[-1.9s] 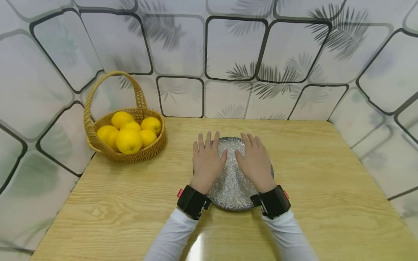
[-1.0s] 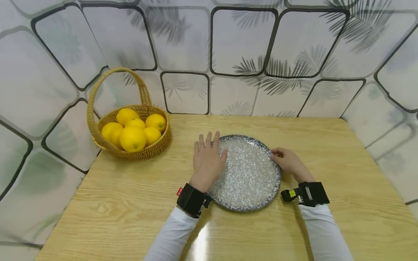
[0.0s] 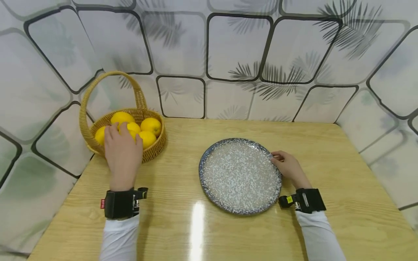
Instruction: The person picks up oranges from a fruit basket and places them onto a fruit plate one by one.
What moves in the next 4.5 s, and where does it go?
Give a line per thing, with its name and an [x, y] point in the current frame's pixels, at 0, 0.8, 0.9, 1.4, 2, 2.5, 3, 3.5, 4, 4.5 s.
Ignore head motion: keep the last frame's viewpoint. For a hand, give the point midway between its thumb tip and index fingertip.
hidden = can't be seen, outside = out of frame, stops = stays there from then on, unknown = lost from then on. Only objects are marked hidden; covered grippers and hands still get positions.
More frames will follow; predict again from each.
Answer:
speckled grey plate: [240, 176] [240, 176] [240, 177] [240, 177] [240, 178] [235, 177] stops
yellow orange: [127, 141] [133, 140] [138, 137] [201, 137] [223, 146] [219, 148] [217, 149] stops
left hand: [133, 129] [141, 136] [146, 134] [207, 136] [229, 146] [225, 148] [221, 147] [220, 145] [210, 137] [166, 125]

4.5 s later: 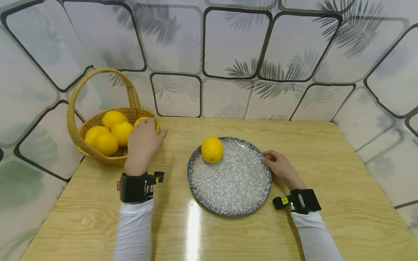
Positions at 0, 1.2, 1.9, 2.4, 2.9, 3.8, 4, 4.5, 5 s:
yellow orange: hidden [139, 141] [139, 141] [139, 136] [140, 134] [145, 135] [144, 135] [159, 136] [177, 140]
left hand: [161, 125] [142, 133] [140, 134] [141, 130] [144, 129] [150, 130] [150, 130] [164, 134] [184, 138]

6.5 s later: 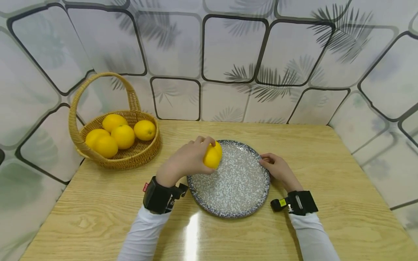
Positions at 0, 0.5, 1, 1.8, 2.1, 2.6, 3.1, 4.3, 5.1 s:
yellow orange: [209, 157] [213, 161] [217, 166] [214, 170] stops
left hand: [215, 158] [219, 162] [223, 167] [222, 171] [222, 171] [222, 170] [222, 169] stops

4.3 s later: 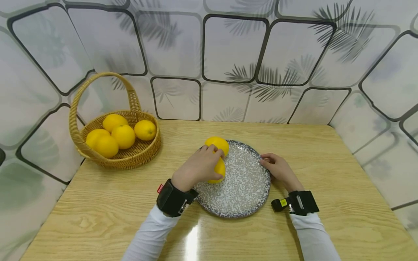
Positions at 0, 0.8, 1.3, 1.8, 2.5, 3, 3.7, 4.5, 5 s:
left hand: [223, 168] [222, 166] [219, 163] [211, 156] [200, 148] [200, 148] [199, 148] [202, 151] [202, 151]

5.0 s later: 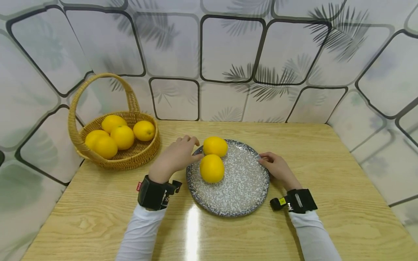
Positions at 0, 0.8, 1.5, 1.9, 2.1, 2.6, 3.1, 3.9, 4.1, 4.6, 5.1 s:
left hand: [201, 151] [203, 153] [207, 155] [207, 156] stops

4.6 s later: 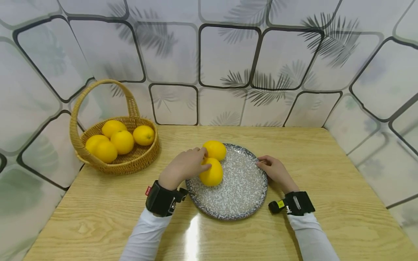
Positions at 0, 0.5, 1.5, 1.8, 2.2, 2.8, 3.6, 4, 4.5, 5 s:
left hand: [209, 162] [208, 161] [208, 161] [207, 161] [188, 144] [150, 132] [147, 132] [149, 135] stops

